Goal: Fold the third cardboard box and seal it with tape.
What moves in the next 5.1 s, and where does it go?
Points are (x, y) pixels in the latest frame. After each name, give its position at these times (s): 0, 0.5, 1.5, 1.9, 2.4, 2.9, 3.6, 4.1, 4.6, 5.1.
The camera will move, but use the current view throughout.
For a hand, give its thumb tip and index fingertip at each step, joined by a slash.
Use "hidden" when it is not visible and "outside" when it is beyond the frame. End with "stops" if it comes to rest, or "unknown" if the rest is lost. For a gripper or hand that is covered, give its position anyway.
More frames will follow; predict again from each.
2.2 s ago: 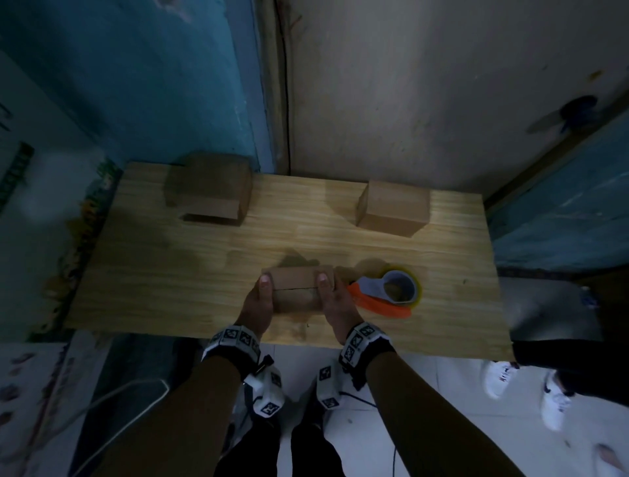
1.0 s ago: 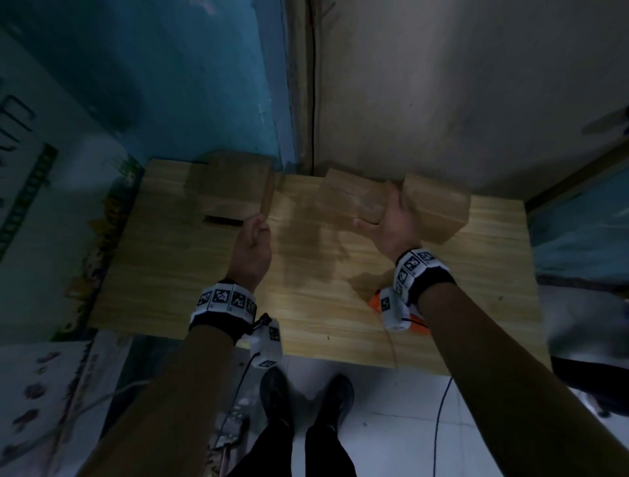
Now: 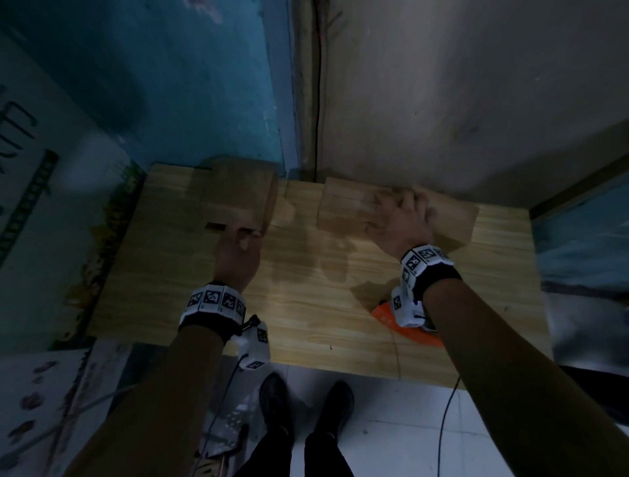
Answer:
small cardboard box with loose flaps: (241, 195) (248, 192) (296, 292) (336, 305) (331, 300) (331, 291) (341, 288) (322, 303) (332, 303) (331, 308)
left hand: (256, 233)/(255, 232) (275, 216)/(238, 189) (319, 285)/(292, 269) (322, 263)/(325, 273) (321, 298)/(300, 268) (303, 280)/(297, 260) (309, 260)/(307, 246) (290, 284)/(287, 281) (307, 280)/(302, 277) (305, 284)/(298, 270)
right hand: (365, 226)/(381, 194) (348, 248)/(363, 224) (291, 336)/(319, 266) (346, 327)/(369, 281) (357, 308)/(361, 290) (378, 276)/(375, 262) (372, 280)/(359, 275) (355, 286)/(344, 293) (365, 281)/(358, 277) (399, 316)/(420, 310)

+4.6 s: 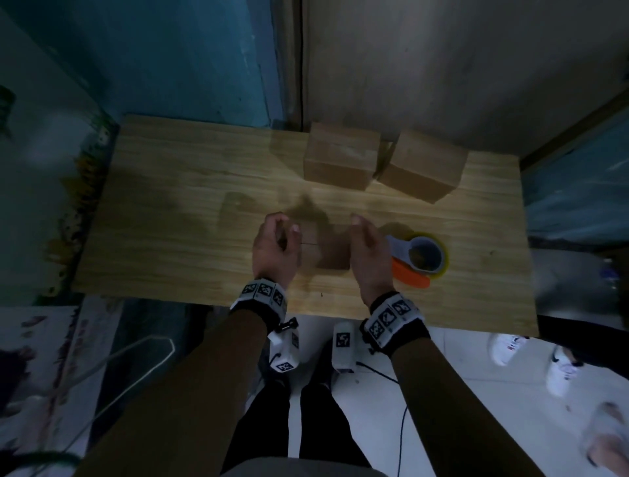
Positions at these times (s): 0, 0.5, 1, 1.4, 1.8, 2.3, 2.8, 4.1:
small cardboard box with loose flaps: (320, 246) (322, 254) (330, 255) (332, 257) (326, 259) (319, 261) stops
orange tape dispenser with tape roll: (413, 260) (403, 256) (406, 242) (343, 225) (313, 236) (312, 234) (311, 235) (306, 232)
left hand: (295, 224)/(290, 222) (293, 228)/(285, 216) (298, 231)/(281, 214) (298, 233)/(290, 223) (296, 244)/(295, 242) (256, 232)/(283, 234) (272, 223)/(287, 236) (275, 250)/(282, 250)
right hand: (353, 223)/(346, 221) (388, 257)/(408, 251) (401, 260)/(411, 252) (352, 224)/(374, 242) (307, 223)/(342, 239) (303, 222)/(336, 238) (301, 222)/(335, 239) (302, 210)/(334, 231)

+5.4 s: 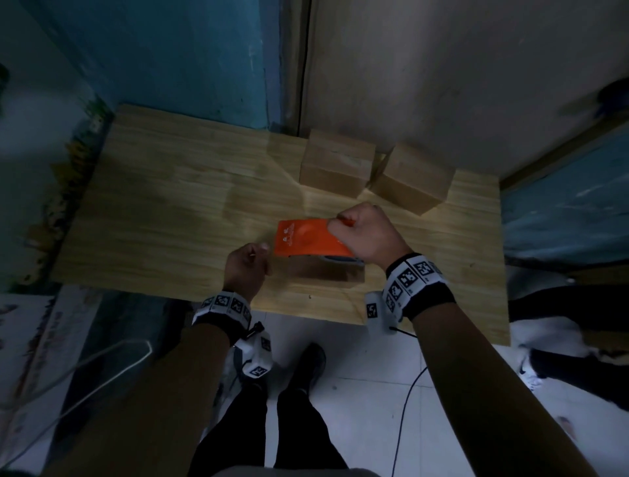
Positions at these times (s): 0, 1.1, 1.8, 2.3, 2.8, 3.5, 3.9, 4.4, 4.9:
small cardboard box with loose flaps: (324, 266) (330, 270) (335, 275) (331, 271) (330, 270) (334, 270) (338, 270) (338, 264) (304, 245)
orange tape dispenser with tape roll: (316, 240) (317, 242) (319, 242) (318, 242) (327, 245) (336, 248) (355, 251) (381, 255) (455, 242)
left hand: (264, 243)/(266, 266) (284, 248)/(295, 242) (321, 277)/(315, 253) (325, 283)/(305, 250) (320, 283)/(300, 252) (324, 283)/(308, 235) (329, 287)/(310, 235) (330, 289)/(311, 232) (286, 268)/(273, 219)
right hand: (328, 220)/(352, 238) (325, 220)/(347, 247) (325, 221)/(347, 243) (320, 223)/(347, 244) (309, 233)/(340, 241) (314, 240)/(347, 237) (337, 243)/(367, 245) (365, 248)/(389, 257) (446, 235)/(474, 252)

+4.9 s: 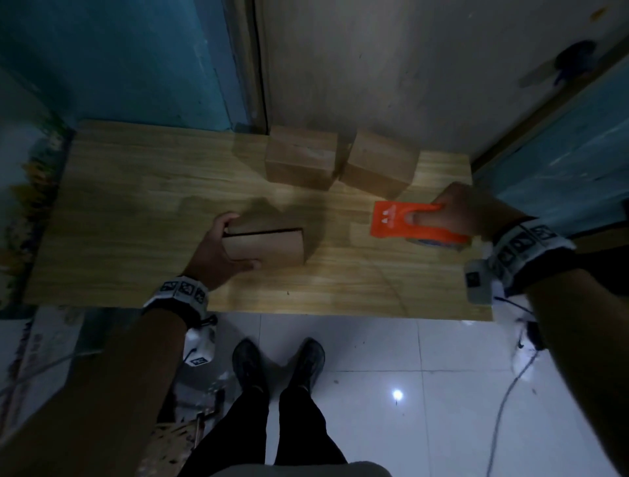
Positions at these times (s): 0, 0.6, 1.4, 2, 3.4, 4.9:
small cardboard box with loose flaps: (264, 242) (263, 243) (272, 253) (274, 266) (266, 224) (266, 224)
orange tape dispenser with tape roll: (417, 223) (389, 232) (332, 219) (263, 235) (264, 236) (284, 211)
left hand: (256, 267)/(238, 219) (259, 271)/(240, 220) (269, 263)/(253, 225) (256, 261)/(249, 239) (228, 230)/(240, 230) (226, 221)/(248, 213)
right hand: (406, 216)/(437, 231) (387, 223)/(393, 240) (332, 211)/(339, 226) (260, 227)/(275, 243) (256, 226)/(273, 242) (278, 195)/(289, 211)

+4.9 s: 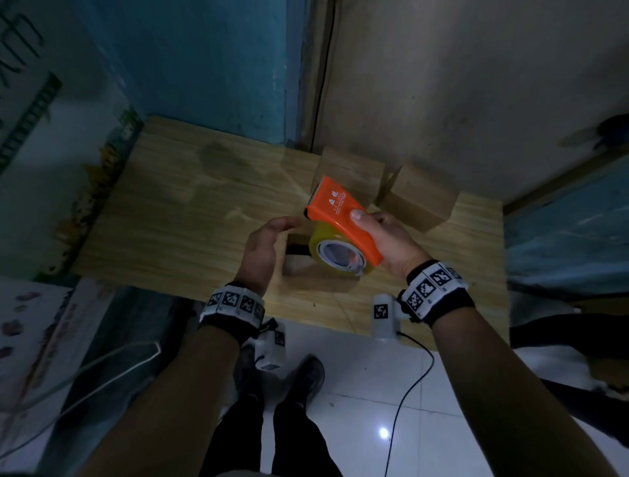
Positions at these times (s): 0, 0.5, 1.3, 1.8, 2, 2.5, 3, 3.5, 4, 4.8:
orange tape dispenser with tape roll: (341, 226) (335, 221) (340, 227) (383, 223) (389, 242) (390, 261) (383, 269) (379, 283) (391, 311) (406, 293)
scrap of clear tape: hidden hidden hidden (309, 216) (315, 233) (314, 246) (318, 255) (326, 269) (357, 209) hidden
left hand: (281, 227)/(300, 222) (300, 216)/(309, 219) (301, 225)/(305, 227) (290, 210)/(285, 218) (293, 233)/(295, 237) (288, 243)/(290, 252) (300, 241)/(289, 249) (324, 261)/(318, 268) (341, 200)/(336, 217) (229, 257)/(228, 270)
right hand: (342, 211)/(343, 227) (346, 212)/(326, 222) (354, 215)/(331, 224) (392, 202)/(370, 209) (385, 218)/(389, 231) (384, 240)/(387, 258) (375, 256)/(384, 271) (361, 270)/(390, 279) (366, 295)/(394, 291) (389, 282)/(419, 294)

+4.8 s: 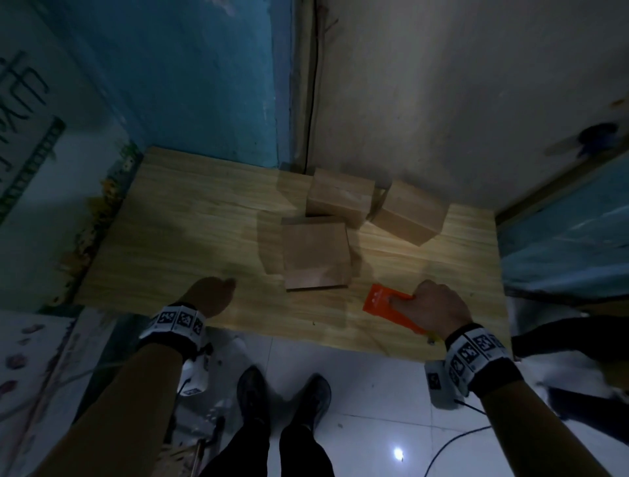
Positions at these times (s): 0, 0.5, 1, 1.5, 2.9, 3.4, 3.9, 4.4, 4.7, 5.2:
small cardboard box with loose flaps: (316, 254) (316, 254) (318, 251) (327, 247) (324, 281) (324, 286) (319, 297) stops
orange tape dispenser with tape roll: (401, 309) (403, 303) (395, 285) (393, 292) (391, 285) (394, 279) (322, 277) (318, 272) (311, 270) (310, 272)
left hand: (227, 280)/(226, 294) (201, 289)/(191, 278) (309, 241)/(273, 223) (313, 259)/(292, 225) (304, 274)/(301, 261) (301, 275)/(302, 272) (298, 282)/(303, 267) (285, 273)/(296, 266) (276, 262)/(290, 263) (278, 271)/(287, 277)
right hand: (384, 298)/(414, 308) (391, 290)/(420, 307) (388, 302)/(398, 284) (370, 252)/(378, 242) (382, 296)/(403, 287) (391, 297)/(400, 282) (317, 267)/(348, 279) (312, 255)/(344, 270) (306, 255)/(340, 266) (303, 256)/(335, 268)

